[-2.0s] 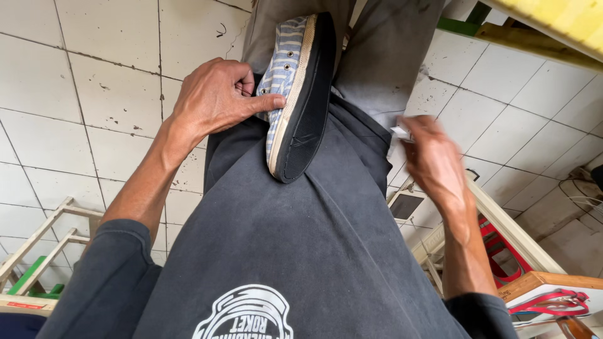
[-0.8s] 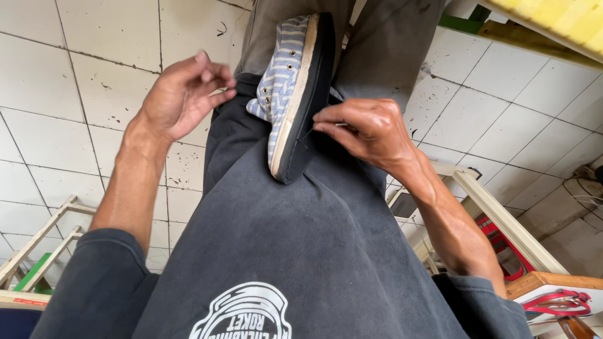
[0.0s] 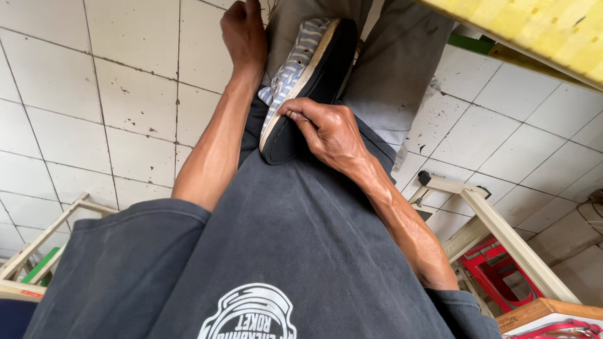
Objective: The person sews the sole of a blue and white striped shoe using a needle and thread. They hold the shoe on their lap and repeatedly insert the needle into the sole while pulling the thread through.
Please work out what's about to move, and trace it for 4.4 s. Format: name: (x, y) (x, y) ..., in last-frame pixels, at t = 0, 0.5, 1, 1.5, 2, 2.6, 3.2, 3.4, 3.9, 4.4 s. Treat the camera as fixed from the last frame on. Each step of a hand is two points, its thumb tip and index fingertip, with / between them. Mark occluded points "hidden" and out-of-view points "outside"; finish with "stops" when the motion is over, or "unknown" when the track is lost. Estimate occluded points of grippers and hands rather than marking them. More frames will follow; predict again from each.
blue and white striped shoe: (307, 83) (305, 86) (313, 87) (295, 85) (288, 86) (286, 88) (288, 81) (292, 80) (302, 83) (302, 75)
sewing awl with metal needle: (309, 133) (289, 129) (306, 129) hidden hidden (303, 145) (300, 137) (307, 138) (317, 140) (316, 132)
left hand: outside/(240, 26) (243, 14)/(242, 39) (275, 49)/(265, 31) (281, 127)/(299, 89) (276, 151)/(286, 116) (273, 150)/(282, 125) (272, 148)/(282, 122) (283, 147)/(292, 118) (284, 143)/(291, 120) (285, 139)/(283, 118)
right hand: (294, 114)/(280, 111) (296, 119)/(274, 115) (304, 125)/(290, 118) (309, 137)/(292, 131) (357, 138)/(375, 106) (312, 167)/(304, 139) (309, 157)/(299, 138) (314, 154)/(307, 139) (322, 149)/(319, 144) (315, 135)/(312, 131)

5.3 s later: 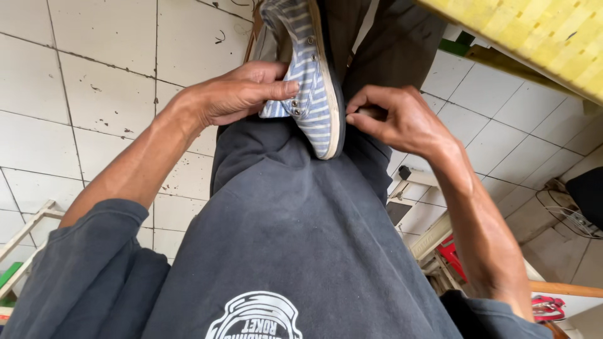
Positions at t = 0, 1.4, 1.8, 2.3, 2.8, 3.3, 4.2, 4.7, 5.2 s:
blue and white striped shoe: (307, 73) (316, 75) (314, 76) (315, 74) (313, 69) (319, 66) (317, 79) (316, 77) (308, 79)
sewing awl with metal needle: (358, 113) (358, 126) (355, 129) (354, 130) (352, 123) (359, 120) (352, 132) (348, 131) (342, 128)
left hand: (297, 91)/(315, 91) (308, 118)/(302, 127) (299, 118)/(286, 127) (298, 115)/(286, 124) (281, 97)/(293, 99) (226, 57)/(223, 60) (317, 123)/(324, 121) (306, 118)/(287, 121) (303, 117)/(283, 119)
right hand: (350, 118)/(349, 115) (354, 132)/(348, 122) (351, 135)/(346, 124) (348, 135)/(346, 125) (351, 130)/(349, 119) (355, 126)/(353, 116) (350, 138)/(346, 127) (346, 137)/(343, 125) (338, 135)/(343, 137)

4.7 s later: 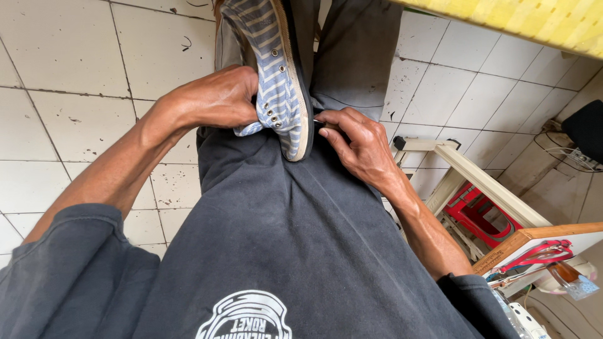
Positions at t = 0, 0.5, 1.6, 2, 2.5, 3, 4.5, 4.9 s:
blue and white striped shoe: (279, 75) (270, 79) (276, 67) (272, 75) (269, 89) stops
sewing awl with metal needle: (322, 123) (316, 122) (325, 119) (317, 144) (334, 146) (359, 136) (463, 148) hidden
thin black thread: hidden hidden (315, 113) (311, 140) (316, 149) (319, 141) (295, 132) (315, 141)
left hand: (277, 118)/(259, 125) (273, 119)/(253, 125) (225, 49)/(207, 61) (287, 106)/(266, 116) (273, 116)/(248, 118) (267, 114)/(224, 113) (268, 109)/(223, 113) (267, 106)/(224, 109)
right hand: (321, 129)/(316, 118) (312, 130)/(318, 130) (317, 123)/(326, 133) (296, 147)/(313, 154) (311, 149)/(327, 155) (366, 144)/(366, 142) (471, 152)/(463, 150) (354, 131)/(347, 126)

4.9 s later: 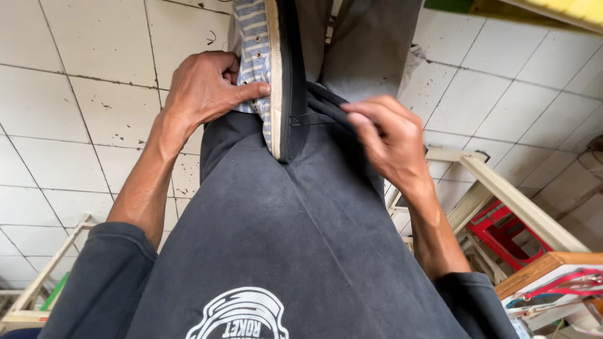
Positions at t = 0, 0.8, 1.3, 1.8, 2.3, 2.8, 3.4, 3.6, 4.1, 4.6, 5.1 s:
blue and white striped shoe: (273, 66) (260, 67) (250, 52) (245, 58) (261, 66) (278, 70) (276, 88) (278, 79) (290, 66) (287, 69) (299, 74)
sewing awl with metal needle: hidden hidden (264, 80) (262, 84) (293, 87) (338, 100) (385, 115) (370, 130) (341, 123) (309, 122) (324, 125)
thin black thread: (316, 122) hidden hidden hidden hidden hidden (335, 134) (312, 132) (304, 125) hidden hidden
left hand: (272, 87)/(229, 88) (181, 38)/(182, 63) outside/(206, 13) unknown
right hand: (357, 114)/(350, 109) (277, 95)/(281, 90) (242, 89)/(255, 85) (243, 95)/(257, 91) (273, 96)/(280, 95) (286, 112)/(292, 110) (377, 123)/(383, 103) (358, 130)/(363, 107) (341, 133)/(330, 117) (322, 143)/(313, 122) (330, 137)/(331, 129)

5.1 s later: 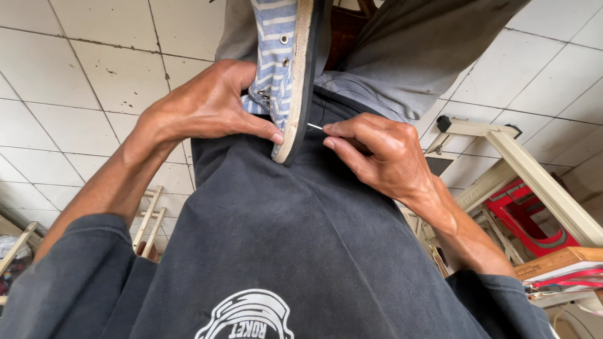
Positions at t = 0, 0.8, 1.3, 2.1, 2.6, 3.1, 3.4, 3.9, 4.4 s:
blue and white striped shoe: (292, 68) (282, 54) (280, 56) (283, 39) (285, 37) (285, 44) (276, 45) (260, 58) (295, 48)
sewing awl with metal needle: (320, 128) (320, 124) (310, 128) (344, 89) (345, 88) (341, 97) (335, 101) (321, 112) (354, 99)
left hand: (281, 142)/(293, 100) (280, 142)/(275, 113) (275, 144)/(271, 120) (204, 75)/(196, 58) (236, 46)/(245, 47) (296, 103)/(279, 109) (288, 106)/(270, 112) (277, 118)/(278, 110) (293, 107)/(272, 111)
right hand: (327, 142)/(328, 133) (307, 126)/(311, 126) (298, 131)/(303, 128) (333, 97)/(332, 92) (332, 95)/(330, 90) (330, 105)/(328, 94) (326, 106)/(325, 99) (314, 125)/(321, 114) (333, 112)/(342, 96)

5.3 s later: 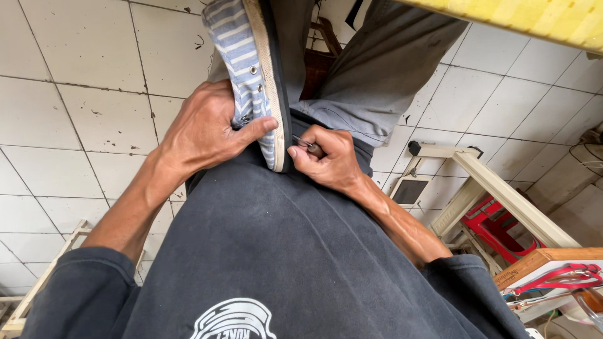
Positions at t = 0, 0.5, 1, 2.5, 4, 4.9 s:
blue and white striped shoe: (258, 77) (253, 88) (256, 88) (260, 86) (243, 85) (231, 91)
sewing awl with metal needle: (309, 147) (305, 143) (318, 146) (481, 105) (285, 106) (241, 110)
thin black thread: (298, 140) (286, 150) (286, 141) (362, 120) (299, 122) (248, 83)
left hand: (272, 117)/(248, 132) (252, 109)/(230, 117) (251, 108)/(215, 112) (251, 105)/(210, 110) (156, 69)/(160, 87) unknown
right hand: (289, 147)/(302, 152) (304, 151)/(299, 147) (322, 157)/(328, 150) (493, 104)/(493, 106) (254, 123)/(264, 114) (223, 119)/(238, 113)

